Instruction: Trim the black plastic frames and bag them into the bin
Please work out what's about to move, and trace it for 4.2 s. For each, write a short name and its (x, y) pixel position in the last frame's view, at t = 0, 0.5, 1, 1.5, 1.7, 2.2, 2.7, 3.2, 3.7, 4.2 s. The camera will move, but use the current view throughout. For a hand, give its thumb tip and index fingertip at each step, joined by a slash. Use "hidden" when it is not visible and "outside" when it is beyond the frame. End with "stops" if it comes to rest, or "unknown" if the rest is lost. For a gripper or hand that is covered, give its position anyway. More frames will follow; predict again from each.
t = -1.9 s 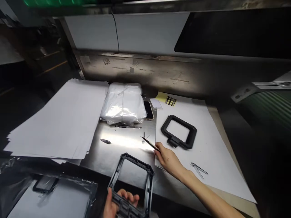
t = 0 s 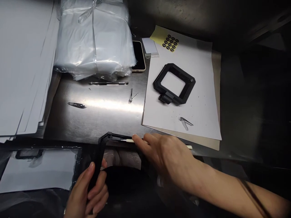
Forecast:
black plastic frame: (119, 163) (122, 152) (121, 152) stops
craft knife with cream handle: (152, 144) (141, 132) (140, 132) (141, 133) (141, 138) (147, 137) (134, 133) (134, 137) (138, 115) (134, 116)
left hand: (95, 162)/(108, 163) (101, 147)/(109, 150) (100, 146)/(109, 150) (101, 146)/(108, 150) stops
right hand: (149, 147)/(134, 136) (140, 134)/(130, 131) (140, 134)/(129, 130) (136, 134)/(128, 131) (134, 138)/(125, 129) (141, 138)/(131, 131) (133, 135)/(138, 141) (127, 137)/(132, 142) (127, 124)/(123, 120) (113, 131)/(114, 133)

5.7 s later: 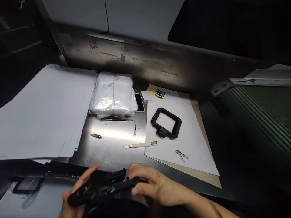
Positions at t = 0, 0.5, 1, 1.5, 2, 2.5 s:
black plastic frame: (105, 188) (93, 201) outside outside outside outside
clear plastic bag: hidden (112, 96) (93, 113) (96, 211) outside outside
right hand: (128, 192)/(124, 190) (100, 107)/(100, 105) (86, 131)/(89, 136) (123, 169)/(127, 171) outside outside

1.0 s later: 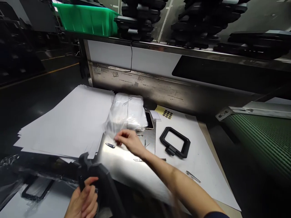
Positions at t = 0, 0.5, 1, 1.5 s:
black plastic frame: (105, 205) (92, 217) outside outside
clear plastic bag: (119, 123) (122, 196) outside outside
right hand: (114, 136)/(115, 140) (143, 165)/(144, 171) (91, 206)/(94, 207) outside

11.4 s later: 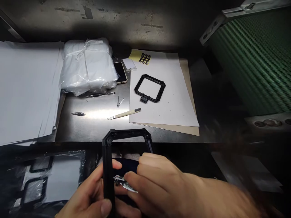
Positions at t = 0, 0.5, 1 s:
right hand: (136, 188)/(131, 185) (130, 191)/(138, 188) (132, 189)/(134, 195)

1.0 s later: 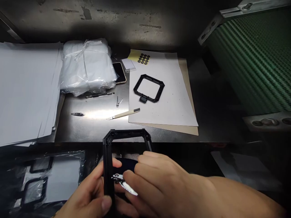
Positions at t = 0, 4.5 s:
black plastic frame: (128, 170) (114, 147)
metal nail clipper: (124, 183) (170, 127)
left hand: (112, 193)/(118, 161) (112, 176)/(109, 162)
right hand: (129, 189)/(132, 195) (173, 127)/(164, 124)

